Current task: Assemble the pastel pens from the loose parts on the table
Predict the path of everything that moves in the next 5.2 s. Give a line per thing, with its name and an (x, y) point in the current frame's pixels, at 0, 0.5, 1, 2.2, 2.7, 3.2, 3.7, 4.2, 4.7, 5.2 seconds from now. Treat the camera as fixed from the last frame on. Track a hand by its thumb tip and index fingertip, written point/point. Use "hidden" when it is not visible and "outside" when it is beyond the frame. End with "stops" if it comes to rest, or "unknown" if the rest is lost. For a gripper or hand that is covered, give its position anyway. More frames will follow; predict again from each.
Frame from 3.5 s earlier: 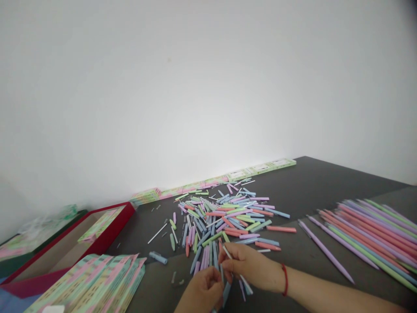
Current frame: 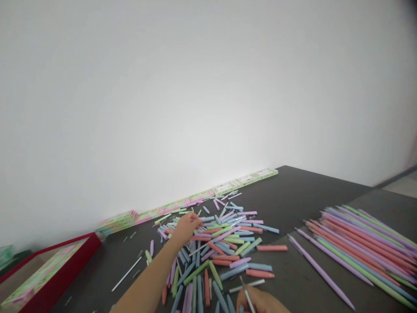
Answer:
white pen refill: hidden outside outside outside (258, 302) (253, 299) (252, 299) (252, 298) outside (271, 281)
small blue pen clicker: hidden outside (247, 308) (246, 302) (244, 305) (242, 310) (241, 309) (242, 308) (245, 309) (253, 268)
left hand: (202, 220)/(201, 223) outside outside (201, 255)/(206, 258) (201, 249)/(203, 253) (215, 255)/(222, 258) (236, 233)/(238, 238) (245, 238)/(243, 242) (220, 283)/(229, 293) (226, 298)/(233, 300)

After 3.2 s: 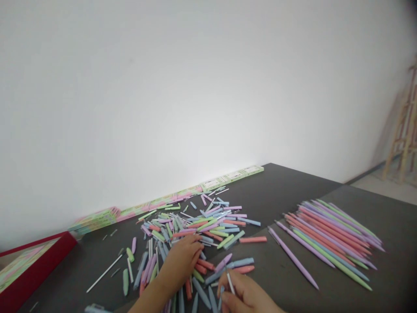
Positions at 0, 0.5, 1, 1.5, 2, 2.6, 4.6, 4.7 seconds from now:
white pen refill: (232, 289) (231, 288) (231, 287) (239, 303) (249, 271) (249, 286) (230, 289) (229, 292)
blue pen rear barrel: hidden hidden hidden (200, 283) (203, 288) (227, 292) (225, 308) outside
small blue pen clicker: (221, 299) (221, 299) (222, 297) (224, 298) (233, 260) (232, 272) hidden hidden
left hand: (199, 249)/(206, 252) (221, 227)/(222, 232) (229, 232)/(227, 235) (200, 276)/(209, 285) (206, 290)/(212, 291) outside/(231, 312) (227, 299)/outside (225, 301)/outside
right hand: (220, 298)/(223, 300) (221, 304)/(224, 303) (222, 303)/(224, 301) (221, 291)/(227, 305) (231, 254)/(233, 265) (232, 277)/(236, 290) (231, 276)/(233, 284) (229, 278)/(233, 286)

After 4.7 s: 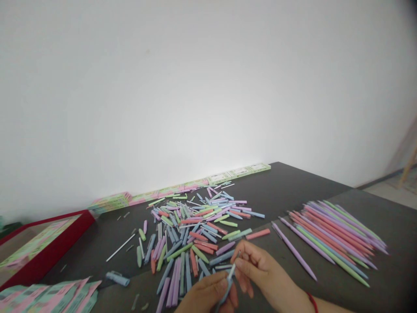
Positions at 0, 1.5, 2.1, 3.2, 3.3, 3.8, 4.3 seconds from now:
white pen refill: (232, 272) (208, 289) hidden hidden hidden hidden hidden
blue pen front barrel: hidden (228, 278) (221, 307) (221, 306) (222, 306) (234, 302) (230, 302)
blue pen rear barrel: (225, 292) (201, 294) (214, 310) hidden hidden hidden (217, 303)
left hand: (228, 279)/(235, 306) (198, 294)/(199, 306) outside/(212, 307) unknown
right hand: (234, 259)/(236, 267) (237, 281)/(233, 283) (231, 307)/outside (229, 311)/outside (227, 306)/outside outside/(224, 307) outside/(230, 311)

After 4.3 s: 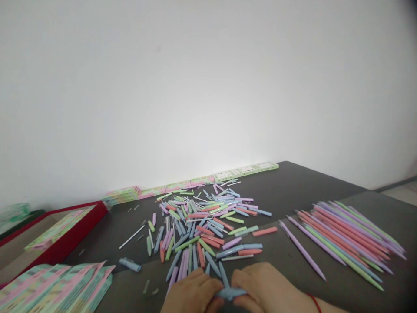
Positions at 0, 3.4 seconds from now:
blue pen front barrel: (237, 292) (282, 226)
blue pen rear barrel: (223, 294) (294, 236)
left hand: (217, 300)/(221, 295) (219, 285)/(215, 267)
right hand: (237, 305)/(236, 301) (210, 236)/(205, 235)

